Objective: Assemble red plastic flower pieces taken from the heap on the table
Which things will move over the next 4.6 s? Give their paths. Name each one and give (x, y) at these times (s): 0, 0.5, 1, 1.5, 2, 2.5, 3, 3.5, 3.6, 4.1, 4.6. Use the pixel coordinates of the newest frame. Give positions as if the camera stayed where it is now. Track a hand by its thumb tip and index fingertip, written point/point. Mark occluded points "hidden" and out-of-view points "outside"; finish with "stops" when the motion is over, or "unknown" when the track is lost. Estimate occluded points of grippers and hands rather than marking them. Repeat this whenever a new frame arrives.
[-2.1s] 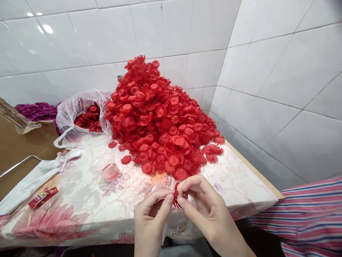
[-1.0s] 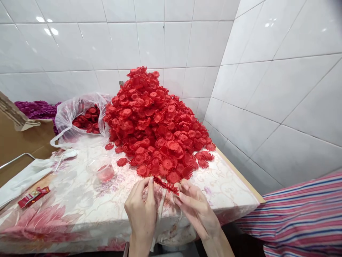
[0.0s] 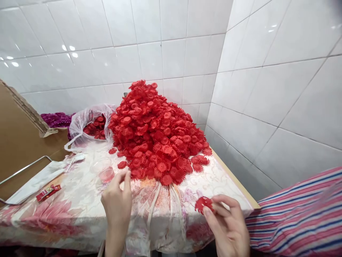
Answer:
red plastic flower piece: (204, 205) (179, 200) (184, 201) (181, 205) (198, 168) (147, 183) (145, 190) (143, 202) (143, 204) (149, 199) (155, 196)
left hand: (136, 173)/(139, 175) (157, 189)/(160, 182) (170, 199)/(171, 193) (148, 181)/(153, 181) (132, 176)/(133, 171) (144, 191)/(145, 190) (147, 201)/(144, 195) (144, 211)/(143, 209) (144, 214)/(143, 210) (147, 207)/(147, 208) (152, 200)/(154, 202)
right hand: (199, 200)/(203, 194) (185, 201)/(183, 183) (180, 194)/(183, 182) (184, 193)/(182, 182) (192, 174)/(197, 164) (145, 191)/(149, 177) (146, 197)/(152, 182) (145, 205)/(150, 190) (145, 206)/(150, 192) (151, 208)/(151, 192) (156, 198)/(159, 185)

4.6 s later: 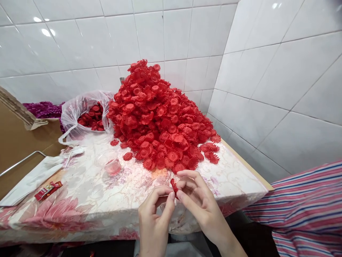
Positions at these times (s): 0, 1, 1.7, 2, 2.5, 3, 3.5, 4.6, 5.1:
red plastic flower piece: (175, 188) (180, 178) (182, 177) (184, 177) (191, 182) (194, 177) (207, 179) (191, 170) (193, 173)
left hand: (171, 192)/(174, 194) (178, 180)/(180, 180) (181, 184)/(181, 184) (180, 187)/(184, 184) (184, 184)/(188, 184) (193, 186)/(197, 185) (168, 170)/(169, 169) (188, 175)/(189, 175) (190, 180)/(193, 178)
right hand: (178, 190)/(178, 176) (183, 179)/(185, 170) (183, 184)/(188, 173) (185, 185)/(187, 173) (194, 181)/(194, 171) (198, 180)/(195, 170) (223, 180)/(217, 167) (195, 176)/(195, 170) (195, 179)/(198, 170)

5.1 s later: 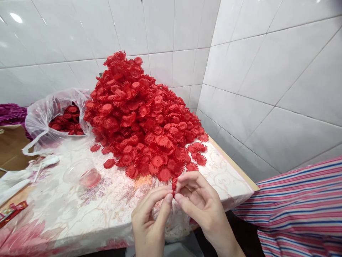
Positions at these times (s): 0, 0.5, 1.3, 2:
red plastic flower piece: (174, 186) (174, 186) (175, 194) (179, 190)
left hand: (170, 194)/(174, 192) (170, 202)/(176, 198) (167, 200)/(173, 200) (134, 184)/(136, 186)
right hand: (175, 194)/(179, 183) (174, 196)/(179, 186) (175, 196)/(180, 186) (193, 176)/(190, 168)

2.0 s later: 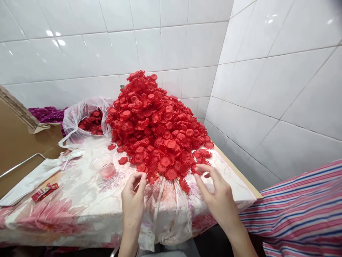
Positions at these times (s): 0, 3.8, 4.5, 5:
red plastic flower piece: hidden (192, 176) (160, 192) (175, 208)
left hand: (146, 174)/(147, 178) (201, 184)/(201, 171) (166, 192)/(163, 190) (182, 213)/(185, 197)
right hand: (197, 174)/(195, 167) (278, 249)/(261, 247) (219, 216)/(214, 213) (182, 194)/(177, 196)

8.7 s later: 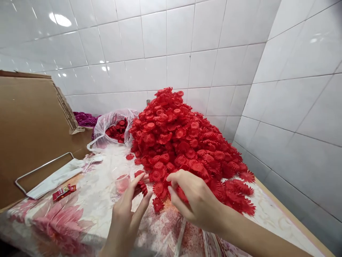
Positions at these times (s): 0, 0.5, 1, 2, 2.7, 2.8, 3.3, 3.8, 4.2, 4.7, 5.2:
red plastic flower piece: (141, 188) (148, 201) (153, 206) (159, 206) (154, 209) (143, 202) (117, 199) (122, 202) (114, 206) (119, 209) (136, 205)
left hand: (150, 191)/(146, 176) (155, 210)/(151, 192) unknown
right hand: (174, 190)/(167, 191) (169, 219)/(160, 221) (169, 218)/(160, 216) (162, 204)/(155, 203) (154, 222)/(148, 197) (141, 221)/(137, 194) (86, 193)/(115, 193) (83, 192)/(107, 206) (97, 207)/(106, 207) (108, 206)/(113, 206) (132, 199)/(135, 202)

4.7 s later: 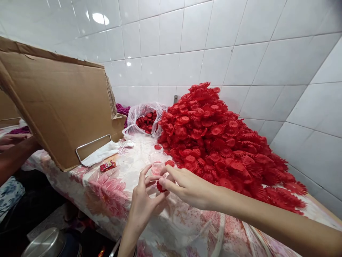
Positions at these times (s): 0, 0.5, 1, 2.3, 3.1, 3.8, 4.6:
red plastic flower piece: (161, 186) (180, 185) (195, 191) (206, 189) (212, 187) (212, 187) (210, 191)
left hand: (166, 189)/(154, 166) (186, 191)/(169, 166) (196, 198)/(184, 171) (199, 194)/(187, 169) (185, 183)/(177, 169) (187, 184)/(178, 171) (184, 182)/(176, 171)
right hand: (157, 179)/(157, 182) (182, 178)/(180, 182) (195, 194)/(190, 182) (206, 195)/(196, 188) (212, 189)/(202, 182) (217, 192)/(203, 183) (214, 199)/(207, 195)

